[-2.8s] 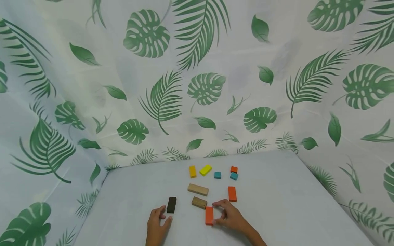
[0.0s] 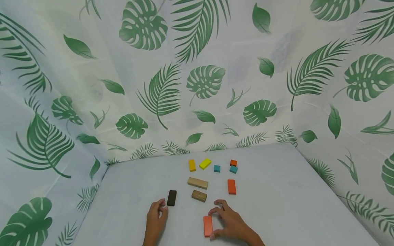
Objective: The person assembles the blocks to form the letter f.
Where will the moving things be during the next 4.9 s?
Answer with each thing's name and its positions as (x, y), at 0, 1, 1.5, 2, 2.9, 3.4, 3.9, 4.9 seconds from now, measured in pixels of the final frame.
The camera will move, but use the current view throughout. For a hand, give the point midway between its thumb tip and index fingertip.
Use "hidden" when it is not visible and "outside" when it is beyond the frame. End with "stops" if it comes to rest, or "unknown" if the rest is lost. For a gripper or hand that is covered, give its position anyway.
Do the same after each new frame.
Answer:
long light wooden block: (198, 183) (198, 183) (198, 183) (198, 183) (198, 183) (198, 183) (198, 183) (210, 178)
left hand: (172, 202) (172, 203) (172, 203) (172, 203) (172, 203) (185, 218) (210, 221) (215, 225)
right hand: (214, 224) (215, 227) (216, 227) (216, 227) (217, 216) (217, 198) (204, 193) (215, 186)

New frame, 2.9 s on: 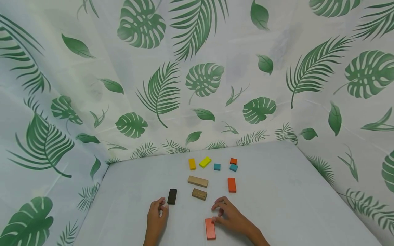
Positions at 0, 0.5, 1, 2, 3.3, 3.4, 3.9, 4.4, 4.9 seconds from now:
long light wooden block: (198, 181) (198, 181) (198, 181) (210, 176) (213, 198) (213, 198) (212, 201) (211, 202) (211, 204)
left hand: (172, 201) (185, 216) (210, 219) (215, 223) stops
right hand: (218, 214) (218, 196) (204, 191) (215, 184) (218, 195) (218, 195) (217, 198) (217, 200) (216, 202)

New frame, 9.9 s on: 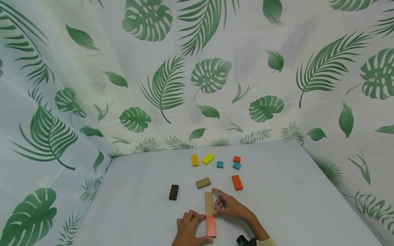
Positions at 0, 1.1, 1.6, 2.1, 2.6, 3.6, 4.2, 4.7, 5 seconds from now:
right hand: (219, 199) (211, 183) (214, 184) (211, 179) (213, 181) (214, 184) (211, 183) stops

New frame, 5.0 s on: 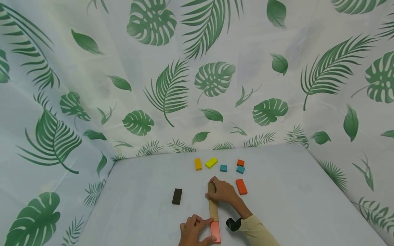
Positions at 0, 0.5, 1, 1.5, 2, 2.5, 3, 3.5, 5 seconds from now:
red-orange block: (241, 187) (241, 187) (241, 187) (241, 187) (241, 187) (241, 187) (240, 184) (236, 186) (221, 185)
left hand: (222, 225) (222, 225) (222, 225) (221, 225) (221, 225) (222, 225) (192, 208) (182, 203) (182, 201)
right hand: (214, 188) (215, 188) (215, 189) (215, 189) (215, 189) (218, 184) (245, 181) (241, 186) (225, 186)

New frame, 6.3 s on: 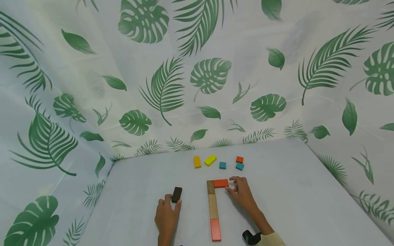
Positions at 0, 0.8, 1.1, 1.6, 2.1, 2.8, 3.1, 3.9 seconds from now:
dark brown block: (177, 195) (195, 186) (198, 185) stops
left hand: (183, 198) (199, 186) (202, 184) (204, 184) (204, 184) (200, 182) stops
right hand: (234, 184) (219, 207) stops

